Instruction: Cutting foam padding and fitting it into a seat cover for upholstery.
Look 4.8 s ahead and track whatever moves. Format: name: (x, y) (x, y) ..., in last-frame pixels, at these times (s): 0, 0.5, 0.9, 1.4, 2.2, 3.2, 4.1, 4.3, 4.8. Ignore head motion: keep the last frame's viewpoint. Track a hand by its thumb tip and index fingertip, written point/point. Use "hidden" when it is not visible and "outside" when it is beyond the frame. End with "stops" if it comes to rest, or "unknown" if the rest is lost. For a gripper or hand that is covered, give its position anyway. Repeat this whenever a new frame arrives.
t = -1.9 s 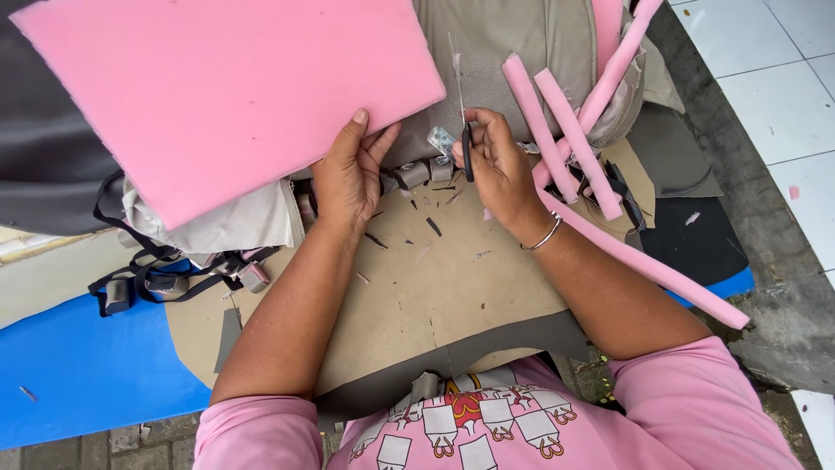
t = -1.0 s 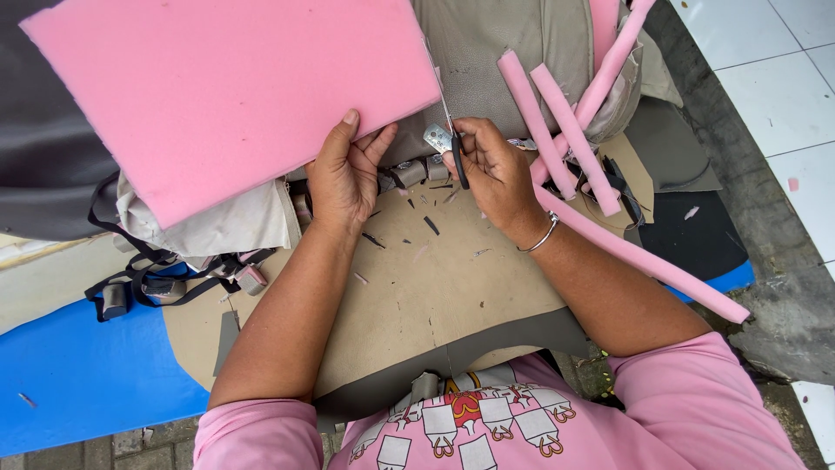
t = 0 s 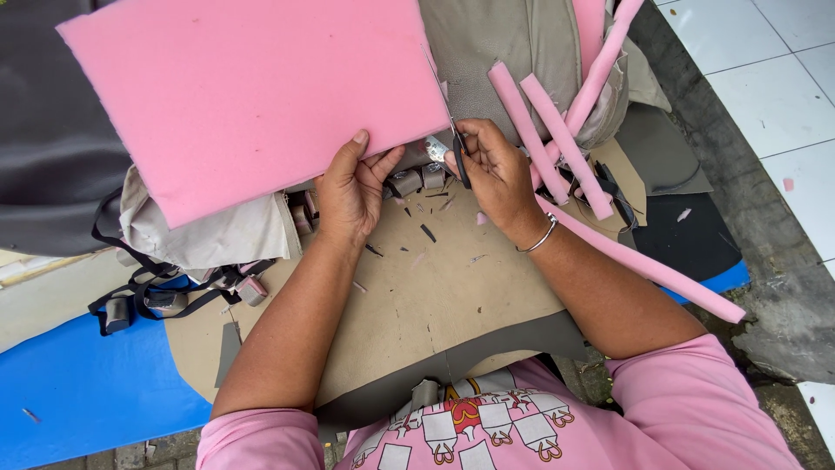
trimmed pink foam sheet: (258, 86) (271, 89) (291, 81) (310, 87) (340, 90) (368, 93) (370, 93) (388, 93) (356, 105)
black and orange scissors: (454, 128) (459, 127) (474, 109) (483, 105) (504, 93) (527, 80) (533, 74) (532, 73) (501, 97)
left hand: (363, 129)/(357, 127) (373, 134)/(367, 129) (390, 144)/(385, 132) (405, 150)/(403, 136) (424, 164)/(421, 145) (437, 179)/(435, 157) (308, 112)/(299, 78) (328, 152)/(324, 86) (451, 193)/(481, 146)
right hand: (449, 154)/(452, 129) (453, 149)/(458, 125) (467, 133)/(473, 110) (473, 128)/(482, 105) (493, 108)/(501, 90) (517, 93)/(526, 79) (533, 91)/(520, 102) (527, 89)/(518, 88) (482, 121)/(481, 96)

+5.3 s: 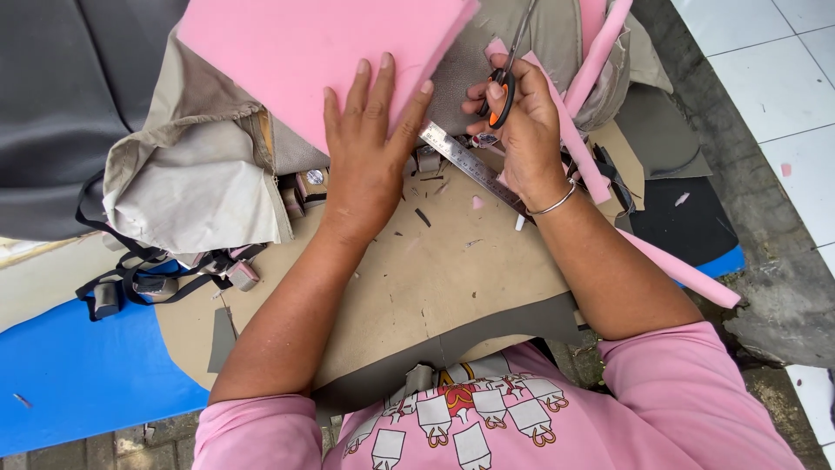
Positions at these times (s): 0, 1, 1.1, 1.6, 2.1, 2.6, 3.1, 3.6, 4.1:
trimmed pink foam sheet: (326, 46) (295, 286) (331, 298) (385, 271) stops
black and orange scissors: (506, 68) (453, 107) (442, 116) (377, 234) (379, 238) (379, 238) hidden hidden hidden
steel ruler: (489, 179) (510, 179) (504, 172) (423, 239) (425, 240) (425, 240) hidden hidden hidden
bunch of pink foam strips: (574, 117) (574, 117) (574, 117) (574, 117) (544, 101) (593, 98) (536, 102) (421, 244) (444, 205)
long pink foam strip: (642, 248) (644, 247) (644, 248) (693, 292) (656, 292) stops
beige fabric seat cover: (222, 157) (222, 157) (222, 157) (222, 157) (405, 99) (439, 86) (427, 214) (397, 183) (397, 183)
thick pink foam pad: hidden hidden hidden hidden hidden (471, 21) (471, 21) (471, 21) outside
pink foam sheet with faded edge: (273, 69) (273, 69) (273, 69) (273, 69) (273, 69) (273, 69) (273, 69) (264, 11) outside
left hand: (392, 127)/(424, 86) (166, 368)/(136, 293) (212, 363)/(194, 297) (273, 321)/(254, 276) (303, 122)/(274, 72) (343, 163)/(337, 105) (290, 213)/(326, 199) (297, 59)/(283, 78) (300, 46)/(296, 54)
right hand: (489, 87)/(493, 62) (474, 141)/(459, 107) (469, 147)/(446, 116) (399, 243)/(401, 241) (498, 144)/(555, 66) (583, 96)/(636, 38) (563, 143)/(540, 74) (447, 260)/(411, 216) (433, 32)/outside

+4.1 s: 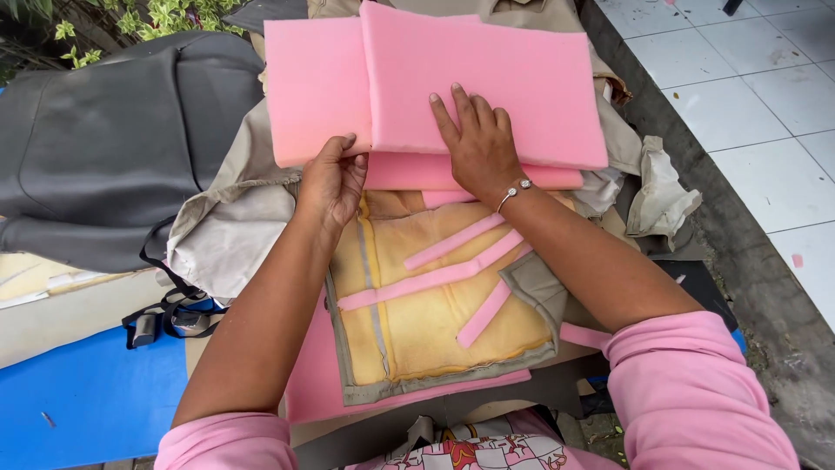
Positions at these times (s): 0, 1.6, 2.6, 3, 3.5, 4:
beige fabric seat cover: (417, 242) (417, 242) (449, 82) (436, 81) (427, 61) (436, 53)
thick pink foam pad: (480, 89) hidden (408, 170) (420, 136) (407, 145) (431, 125)
pink foam sheet with faded edge: (320, 89) (270, 388) stops
left hand: (352, 137)/(348, 142) (332, 129)/(343, 120) (257, 97)/(315, 64) (274, 90)/(326, 46) (278, 88)/(313, 50) (330, 120)/(336, 77)

